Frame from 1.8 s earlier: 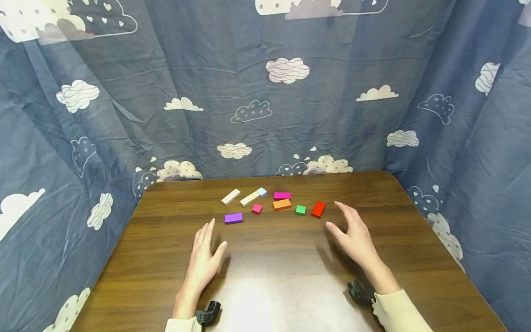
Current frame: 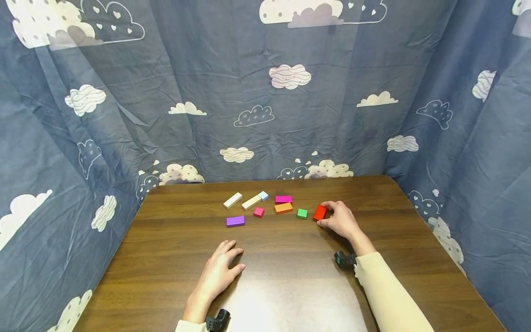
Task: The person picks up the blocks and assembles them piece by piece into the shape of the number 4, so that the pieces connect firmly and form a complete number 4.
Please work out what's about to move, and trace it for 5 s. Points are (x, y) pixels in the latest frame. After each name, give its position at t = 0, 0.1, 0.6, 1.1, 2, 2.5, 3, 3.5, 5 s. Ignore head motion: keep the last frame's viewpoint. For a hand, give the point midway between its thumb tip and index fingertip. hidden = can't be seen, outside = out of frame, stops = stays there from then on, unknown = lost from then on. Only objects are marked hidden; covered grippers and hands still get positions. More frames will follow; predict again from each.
red rectangular block: (319, 213) (320, 213) (315, 210) (302, 221) (280, 256) (278, 264) stops
left hand: (251, 256) (252, 256) (253, 244) (267, 238) (278, 250) (282, 258) stops
right hand: (327, 213) (327, 213) (321, 211) (308, 222) (287, 256) (286, 264) (286, 265) (286, 265) (296, 209)

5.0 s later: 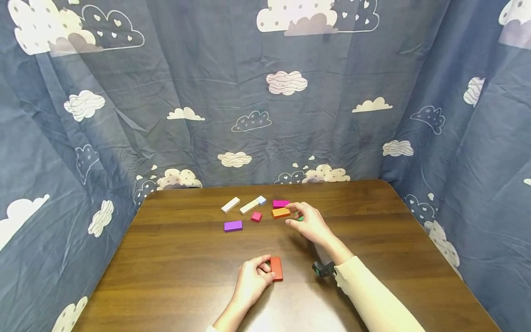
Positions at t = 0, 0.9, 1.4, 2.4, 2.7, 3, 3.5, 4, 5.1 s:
orange rectangular block: (281, 212) (280, 212) (279, 213) (275, 214) (278, 217) (280, 216) (282, 219) (279, 232) (275, 247)
right hand: (294, 213) (288, 211) (289, 214) (288, 214) (289, 214) (291, 213) (295, 214) (289, 224) (282, 239)

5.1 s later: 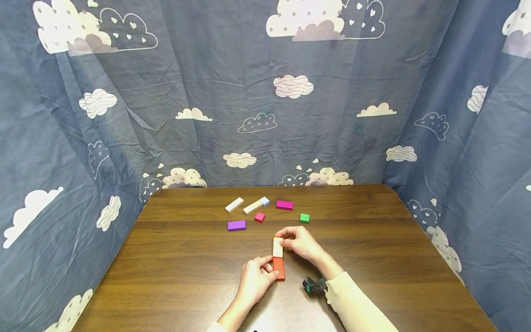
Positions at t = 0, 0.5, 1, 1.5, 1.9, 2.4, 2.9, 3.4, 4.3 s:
right hand: (285, 239) (283, 243) (285, 247) (285, 247) (284, 247) (285, 247) (285, 248) (285, 248) (307, 214)

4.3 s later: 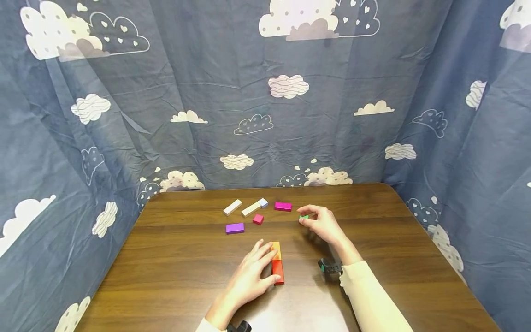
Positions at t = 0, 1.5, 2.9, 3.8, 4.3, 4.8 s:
green square block: (304, 218) (303, 220) (301, 219) (283, 230) (275, 235) (274, 237)
right hand: (305, 215) (310, 219) (308, 219) (290, 229) (283, 234) (282, 236)

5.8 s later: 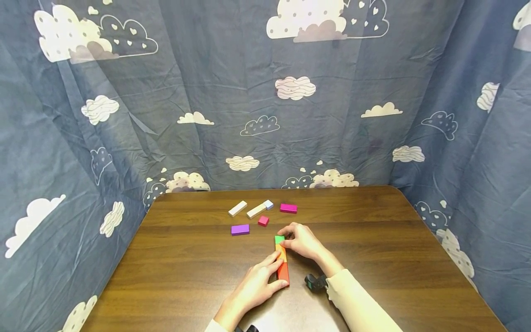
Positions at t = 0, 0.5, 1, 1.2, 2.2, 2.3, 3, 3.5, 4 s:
right hand: (287, 238) (287, 238) (290, 230) (292, 224) (295, 201) (295, 202) (295, 208) stops

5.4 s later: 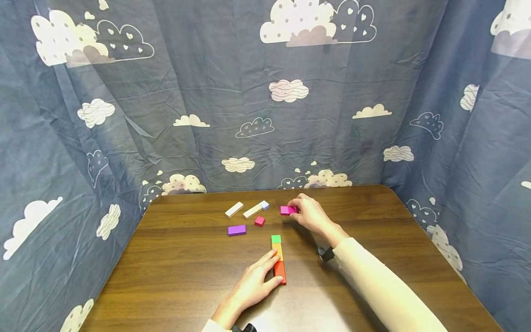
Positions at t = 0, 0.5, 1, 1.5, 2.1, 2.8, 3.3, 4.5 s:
magenta rectangular block: (289, 210) (291, 221) (292, 230) (291, 236) stops
right hand: (297, 211) (299, 221) (299, 230) (298, 235) stops

